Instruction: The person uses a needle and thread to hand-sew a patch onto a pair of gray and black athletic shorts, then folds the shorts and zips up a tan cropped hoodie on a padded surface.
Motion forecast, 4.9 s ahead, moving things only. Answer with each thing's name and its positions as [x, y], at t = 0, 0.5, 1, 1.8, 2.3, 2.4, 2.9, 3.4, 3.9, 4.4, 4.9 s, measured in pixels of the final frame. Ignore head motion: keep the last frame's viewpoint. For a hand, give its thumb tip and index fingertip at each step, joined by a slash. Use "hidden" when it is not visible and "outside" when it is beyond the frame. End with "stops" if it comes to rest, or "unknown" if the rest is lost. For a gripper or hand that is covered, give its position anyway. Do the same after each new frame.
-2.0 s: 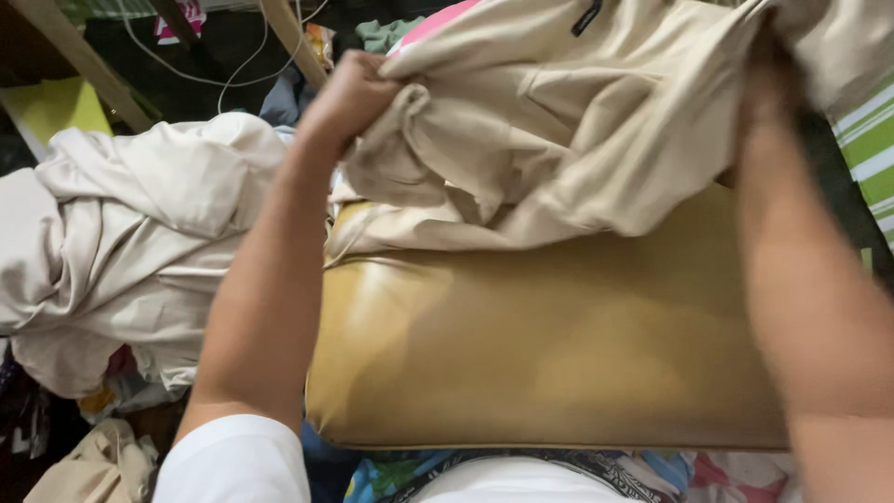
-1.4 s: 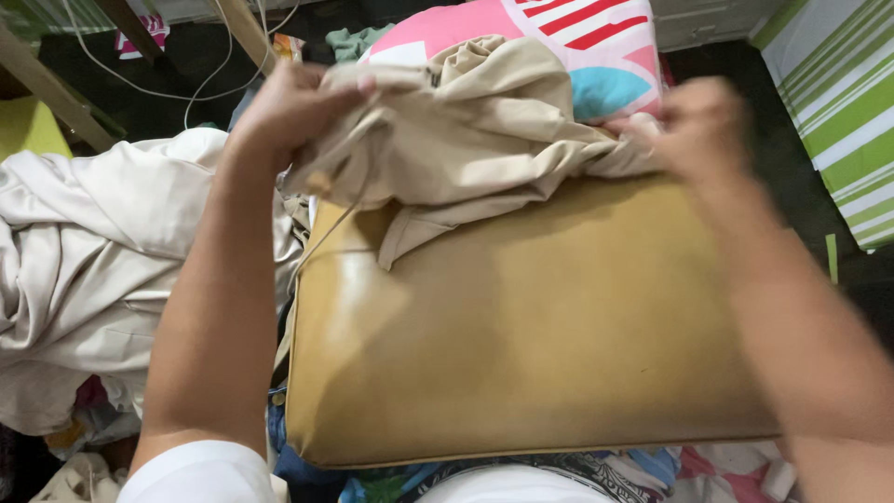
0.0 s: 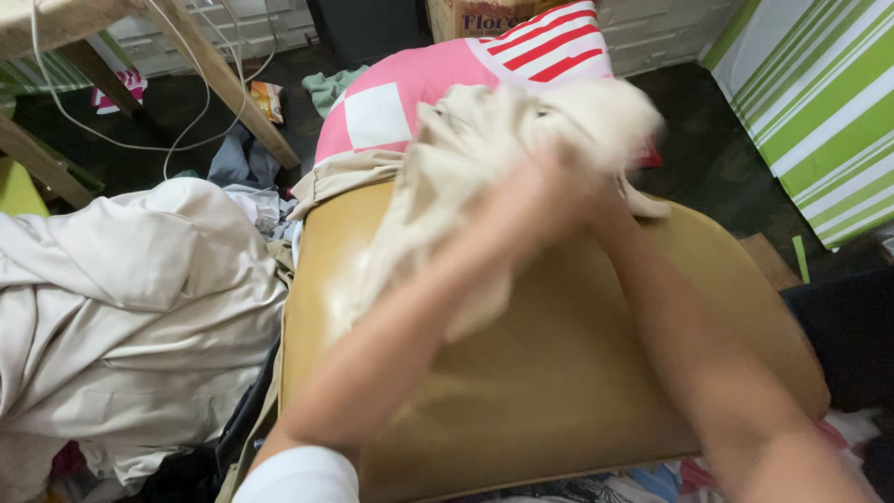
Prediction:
tan cropped zip hoodie: [489, 161] [533, 212] [536, 219] [552, 234] [514, 217] [531, 206] [460, 200] [608, 241] [533, 195] [548, 162] [565, 197]
left hand: [583, 184]/[569, 167] [604, 270]/[621, 250] [627, 280]/[662, 253] [575, 233]/[589, 193] [352, 154]/[359, 137] [324, 156]/[331, 142] [521, 191]/[516, 141] [479, 200]/[494, 158] [469, 172]/[474, 151] [516, 193]/[509, 156] [561, 219]/[560, 194]
right hand: [547, 155]/[540, 149] [545, 159]/[543, 142] [642, 178]/[631, 149] [614, 203]/[596, 164] [588, 193]/[591, 155] [592, 188]/[600, 148] [542, 177]/[545, 145] [612, 150]/[616, 126] [507, 256]/[506, 240] [512, 211]/[496, 196] [475, 196]/[461, 172]

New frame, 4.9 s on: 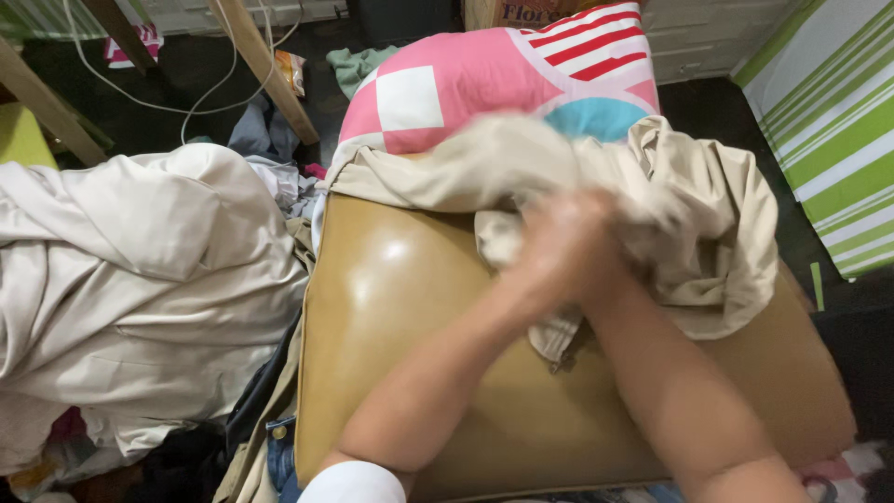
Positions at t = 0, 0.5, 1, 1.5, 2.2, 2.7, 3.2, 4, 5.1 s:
tan cropped zip hoodie: [622, 203] [646, 225] [660, 240] [665, 260] [536, 218] [558, 240] [575, 261] [516, 211] [685, 155]
left hand: [613, 225]/[615, 199] [606, 246]/[609, 238] [623, 272]/[633, 254] [634, 251]/[609, 254] [371, 139]/[365, 155] [471, 167]/[476, 136] [522, 234]/[516, 209] [247, 94]/[306, 64] [558, 165]/[569, 123]
right hand: [527, 193]/[515, 167] [526, 204]/[519, 171] [547, 202]/[549, 160] [553, 237]/[559, 190] [731, 283]/[718, 248] [717, 253]/[745, 214] [599, 262]/[596, 253] [592, 246]/[577, 222] [831, 22]/outside

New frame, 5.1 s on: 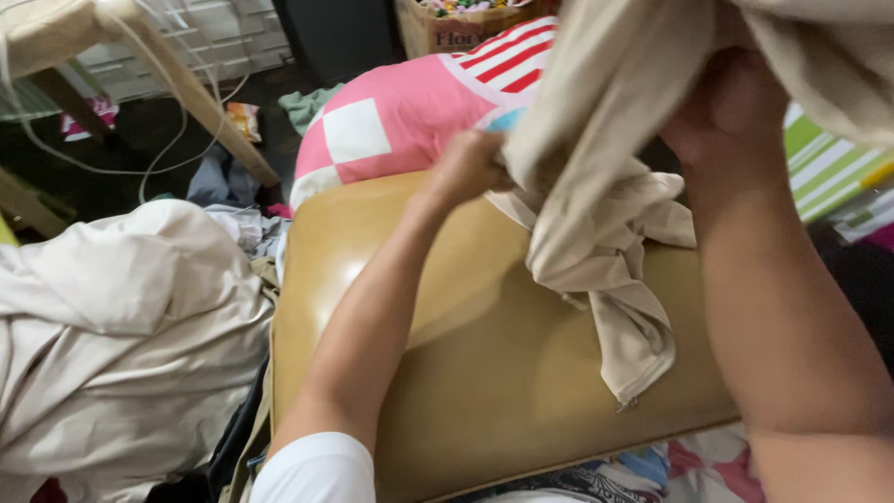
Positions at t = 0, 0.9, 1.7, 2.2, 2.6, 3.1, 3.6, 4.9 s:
tan cropped zip hoodie: [615, 154] [479, 181] [499, 222] [474, 208] [477, 190] [454, 204] [453, 202] [467, 215]
left hand: [508, 176]/[512, 137] outside [340, 157]/[335, 158] [379, 237]/[375, 238] [266, 189]/[291, 185] [356, 236]/[349, 199] [294, 217]/[292, 212] [330, 309]/[353, 258]
right hand: [708, 24]/[680, 0] [603, 90]/[617, 76] [601, 127]/[609, 98] [656, 221]/[651, 213] [755, 154]/[672, 146] [557, 201]/[536, 169] [644, 168]/[637, 165] [612, 260]/[586, 242]

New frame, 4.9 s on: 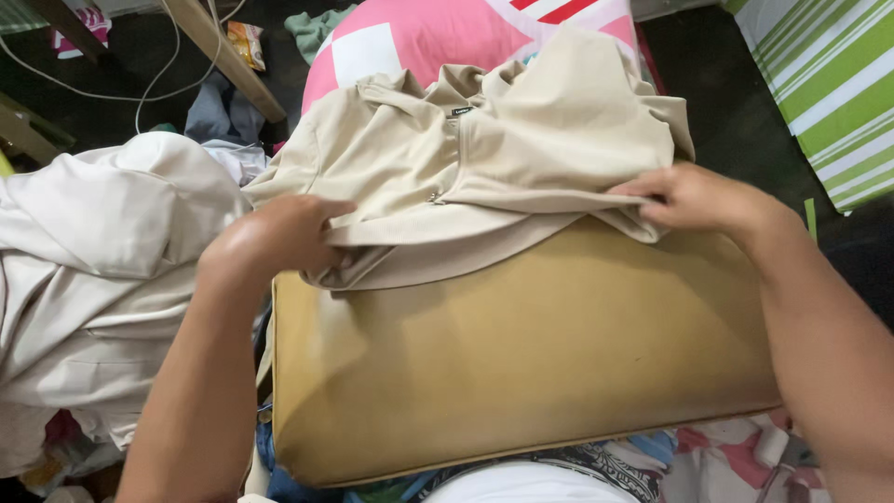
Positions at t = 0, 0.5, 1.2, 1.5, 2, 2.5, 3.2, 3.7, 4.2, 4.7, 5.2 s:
tan cropped zip hoodie: [482, 161] [489, 168] [497, 198] [497, 201] [499, 207] [498, 204] [499, 209] [495, 208] [498, 207] [498, 210] [491, 206]
left hand: [330, 261]/[355, 206] [284, 212]/[280, 181] [529, 306]/[529, 277] [528, 303]/[529, 277] [531, 287]/[536, 277] [551, 324]/[566, 302] [496, 272]/[500, 263] [520, 333]/[523, 327] [521, 269]/[543, 284] [506, 252]/[513, 253] [507, 257]/[510, 255]
right hand: [641, 215]/[613, 194] [776, 123]/[763, 109] [588, 307]/[576, 305] [578, 323]/[549, 319] [600, 301]/[556, 318] [570, 267]/[558, 274] [563, 261]/[548, 263] [553, 254]/[539, 266] [551, 259]/[546, 262] [556, 272]/[555, 258] [550, 269]/[542, 263]

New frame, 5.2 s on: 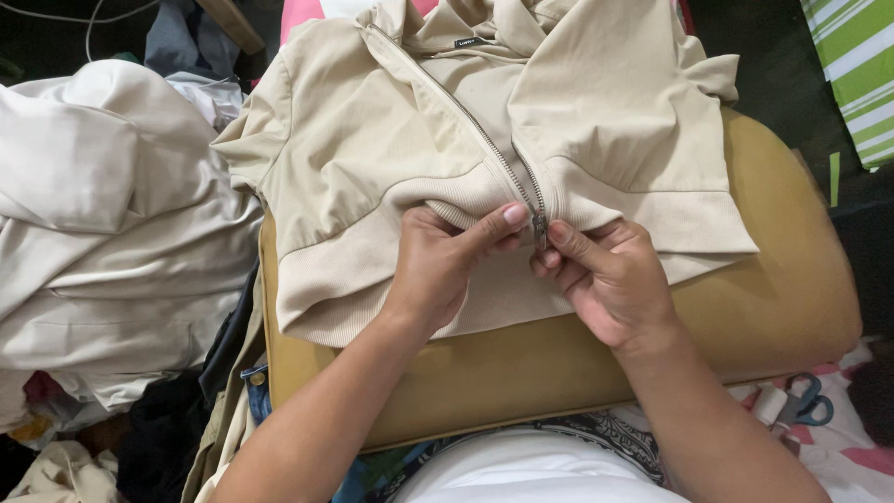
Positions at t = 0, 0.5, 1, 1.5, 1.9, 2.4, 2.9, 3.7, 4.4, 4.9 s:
tan cropped zip hoodie: [496, 147] [491, 150] [491, 154] [495, 147] [489, 149] [496, 151] [499, 155] [514, 165] [492, 146] [491, 162]
left hand: [515, 213]/[517, 209] [520, 215]/[517, 218] [520, 220]/[513, 236] [517, 231]/[498, 246] [522, 235]/[495, 260] [534, 250]/[530, 218] [546, 223]/[531, 217] [448, 55]/[436, 56] [476, 49]/[457, 51] [477, 83]/[460, 79]
right hand: [563, 227]/[553, 219] [559, 224]/[553, 217] [552, 227]/[548, 228] [547, 219]/[534, 220] [548, 216]/[542, 222] [564, 207]/[550, 222] [526, 241]/[519, 253] [577, 323]/[595, 351] [486, 178]/[508, 190] [486, 197]/[505, 205]

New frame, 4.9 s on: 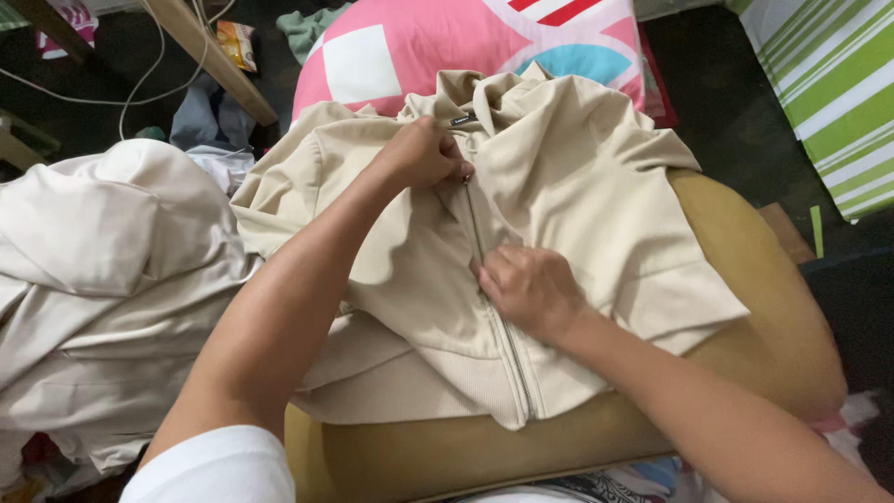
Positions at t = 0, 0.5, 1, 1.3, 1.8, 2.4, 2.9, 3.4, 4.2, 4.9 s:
tan cropped zip hoodie: [482, 238] [503, 253] [503, 273] [513, 275] [505, 275] [495, 268] [500, 260] [498, 227] [497, 235] [500, 223]
left hand: [467, 170]/[452, 168] [487, 145]/[473, 136] [513, 129]/[481, 123] [507, 47]/[508, 62] [449, 130]/[454, 115] [484, 46]/[482, 20] [497, 97]/[474, 87] outside outside outside
right hand: [479, 271]/[496, 277] [501, 335]/[524, 333] [447, 308]/[452, 233] [461, 352]/[454, 273] [469, 333]/[477, 255] [529, 250]/[502, 231] [519, 88]/[508, 75] outside outside outside

